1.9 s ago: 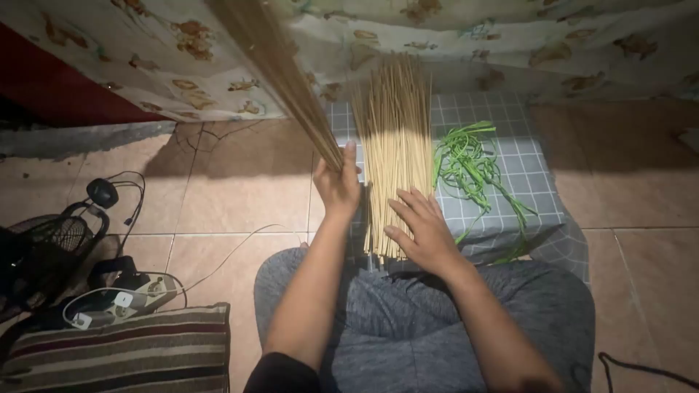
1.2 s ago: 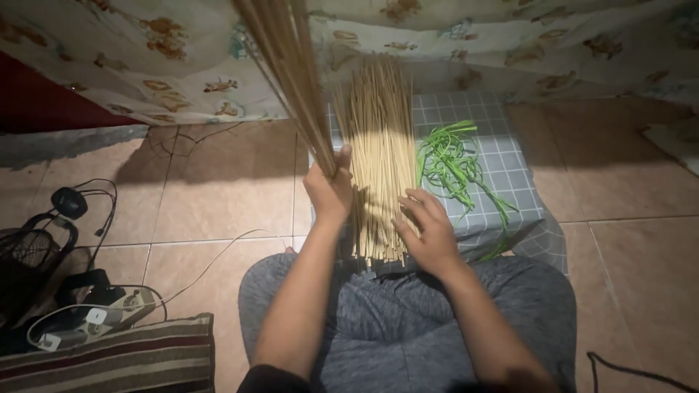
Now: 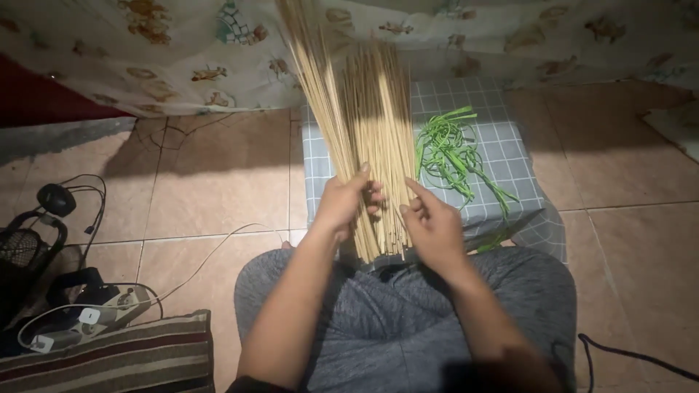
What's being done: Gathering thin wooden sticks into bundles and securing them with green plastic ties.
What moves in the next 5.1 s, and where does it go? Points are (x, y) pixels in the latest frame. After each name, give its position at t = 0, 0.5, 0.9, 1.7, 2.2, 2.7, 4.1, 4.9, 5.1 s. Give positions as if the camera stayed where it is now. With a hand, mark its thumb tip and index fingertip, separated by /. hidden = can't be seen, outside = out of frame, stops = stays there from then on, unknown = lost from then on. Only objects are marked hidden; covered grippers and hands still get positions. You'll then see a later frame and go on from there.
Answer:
bundle of thin wooden sticks: (332, 129) (343, 129) (340, 133) (385, 117) (327, 105) (322, 93) (332, 111) (392, 132) (392, 126)
small handful of wooden sticks: hidden hidden hidden hidden hidden hidden (391, 151) (397, 169) (400, 170)
left hand: (368, 165)/(371, 180) (398, 172)/(390, 176) (395, 180)/(368, 167) (421, 194)/(409, 193) (362, 171)/(364, 165) (346, 139)/(350, 160) (360, 153)/(366, 165) (390, 216)/(386, 205) (384, 210)/(383, 207)
right hand: (404, 211)/(407, 184) (392, 211)/(396, 193) (394, 210)/(399, 196) (397, 195)/(439, 115) (433, 168)/(443, 171) (424, 224)/(431, 205) (408, 220)/(405, 202) (404, 207)/(399, 189) (410, 206)/(405, 188)

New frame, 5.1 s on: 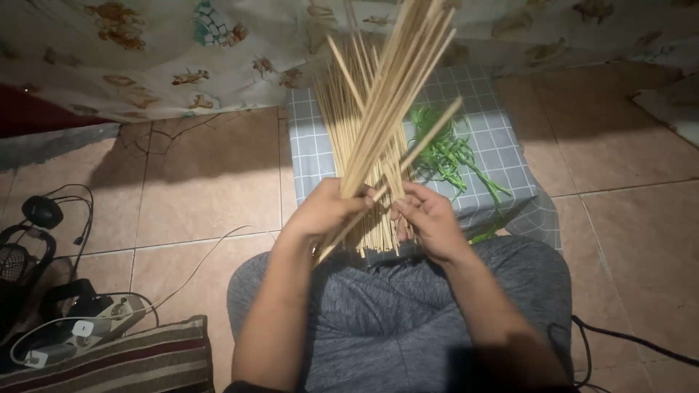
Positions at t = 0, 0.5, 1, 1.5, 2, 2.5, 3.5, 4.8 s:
bundle of thin wooden sticks: (377, 120) (323, 119) (299, 117) (284, 91) (299, 82) (283, 79) (389, 113) (295, 78)
green plastic tie: (493, 188) (493, 188) (493, 188) (493, 188) (493, 188) (493, 188) (493, 188) (482, 174)
small handful of wooden sticks: (388, 164) (422, 118) (326, 117) hidden hidden hidden hidden hidden
left hand: (372, 206)/(372, 203) (347, 155)/(349, 170) (366, 159)/(357, 167) (324, 125)/(328, 128) (334, 141)/(336, 134) (329, 138)/(334, 143) (400, 224)/(403, 214) (333, 136)/(337, 157)
right hand: (399, 201)/(394, 182) (418, 201)/(415, 182) (374, 219)/(365, 205) (415, 194)/(413, 178) (412, 196)/(410, 184) (425, 189)/(421, 176) (357, 174)/(383, 114) (488, 171)/(494, 158)

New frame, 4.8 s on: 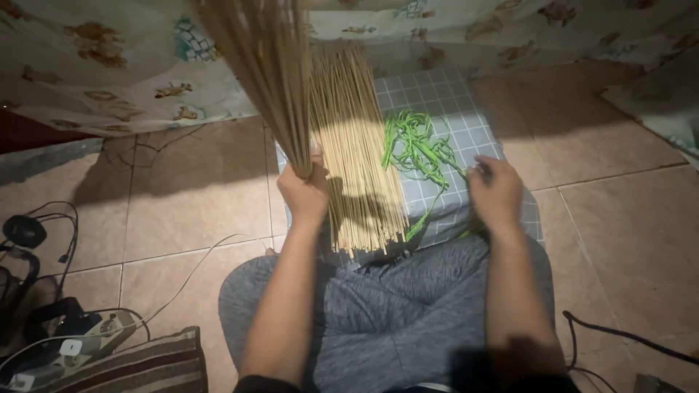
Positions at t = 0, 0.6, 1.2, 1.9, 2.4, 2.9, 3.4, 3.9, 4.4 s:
bundle of thin wooden sticks: (278, 93) (296, 92) (319, 95) (371, 107) (324, 109) (267, 123) (302, 119) (300, 103) (260, 116)
green plastic tie: (464, 177) (460, 145) (466, 112) (427, 227) (399, 166) (351, 170) (361, 181) (415, 171) (378, 203)
left hand: (318, 146)/(323, 167) (324, 144)/(327, 156) (347, 141)/(349, 157) (378, 187)/(375, 189) (326, 181)/(327, 181) (316, 166)/(311, 178) (348, 168)/(347, 179) (315, 150)/(315, 170) (341, 159)/(354, 192)
right hand: (471, 174)/(476, 161) (461, 148)/(463, 138) (481, 110)/(481, 102) (482, 142)/(478, 134) unknown

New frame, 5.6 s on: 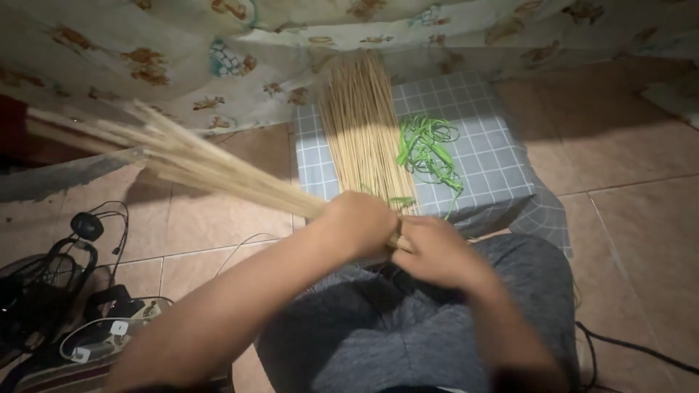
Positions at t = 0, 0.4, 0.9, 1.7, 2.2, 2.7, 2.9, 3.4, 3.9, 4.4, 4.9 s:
bundle of thin wooden sticks: (257, 183) (282, 248) (286, 260) (267, 257) (300, 265) (228, 262) (244, 246) (275, 265) (286, 256) (265, 252) (252, 260)
green plastic tie: (400, 207) (414, 217) (419, 237) (454, 187) (411, 165) (388, 177) (405, 212) (402, 204) (436, 252) (424, 257) (412, 233)
left hand: (377, 241)/(369, 231) (404, 274)/(391, 213) (411, 307)/(395, 254) (404, 308)/(398, 247) (415, 264)/(405, 248) (372, 228)/(371, 212) (362, 231)/(359, 230) (369, 252)/(368, 241) (384, 246)/(392, 248) (391, 240)/(381, 243) (368, 223)/(368, 226)
right hand: (395, 257)/(397, 239) (483, 227)/(400, 183) (498, 242)/(396, 217) (442, 233)/(416, 220) (460, 233)/(445, 186) (424, 277)/(423, 271) (449, 255)/(438, 251) (412, 250)/(396, 236) (433, 212)/(432, 211) (467, 273)/(463, 273) (418, 311)/(430, 320)

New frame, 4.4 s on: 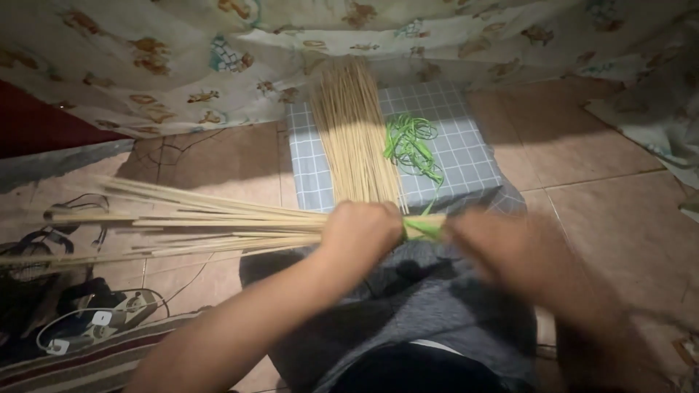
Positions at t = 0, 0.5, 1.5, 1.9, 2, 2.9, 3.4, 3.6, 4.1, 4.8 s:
bundle of thin wooden sticks: (268, 227) (256, 234) (304, 248) (270, 236) (284, 246) (257, 252) (327, 276) (350, 277) (376, 265) (368, 257)
green plastic tie: (418, 227) (404, 213) (430, 256) (408, 229) (423, 244) (391, 211) (413, 273) (392, 217) (411, 205) (387, 186)
left hand: (386, 218)/(377, 220) (365, 201)/(366, 205) (398, 244)/(393, 244) (374, 219)/(369, 222) (388, 233)/(387, 236) (355, 210)/(355, 216) (425, 295)/(387, 290) (408, 225)/(396, 272) (411, 192)/(422, 194) (381, 170)/(382, 170)
right hand: (456, 239)/(452, 239) (410, 283)/(420, 292) (425, 200)/(416, 194) (463, 265)/(461, 263) (448, 204)/(443, 199) (403, 262)/(407, 267) (408, 242)/(403, 254) (399, 248)/(404, 262) (403, 208)/(409, 225) (401, 185)/(398, 178)

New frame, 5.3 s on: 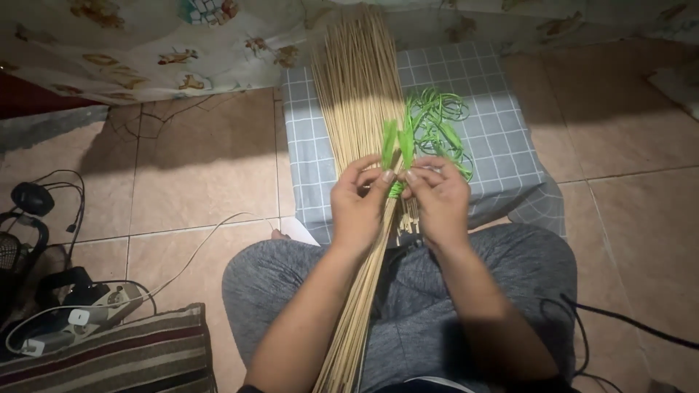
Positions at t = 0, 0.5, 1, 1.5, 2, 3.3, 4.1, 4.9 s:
bundle of thin wooden sticks: (366, 278) (364, 274) (366, 277) (367, 276) (365, 282) (372, 279) (364, 273) (419, 223)
green plastic tie: (396, 180) (403, 176) (408, 179) (403, 186) (404, 181) (392, 190) (390, 197) (484, 176)
left hand: (393, 175)/(384, 161) (401, 187)/(402, 178) (413, 191)/(409, 177) (408, 185)/(404, 178) (406, 188)/(406, 184) (399, 182)/(401, 188) (370, 171)/(372, 178) (401, 268)/(399, 211)
right hand: (409, 174)/(419, 160) (403, 179)/(410, 164) (405, 190)/(417, 165) (408, 197)/(406, 168) (415, 167)/(409, 169) (403, 192)/(406, 199) (429, 213)/(434, 225) (475, 194)/(475, 180)

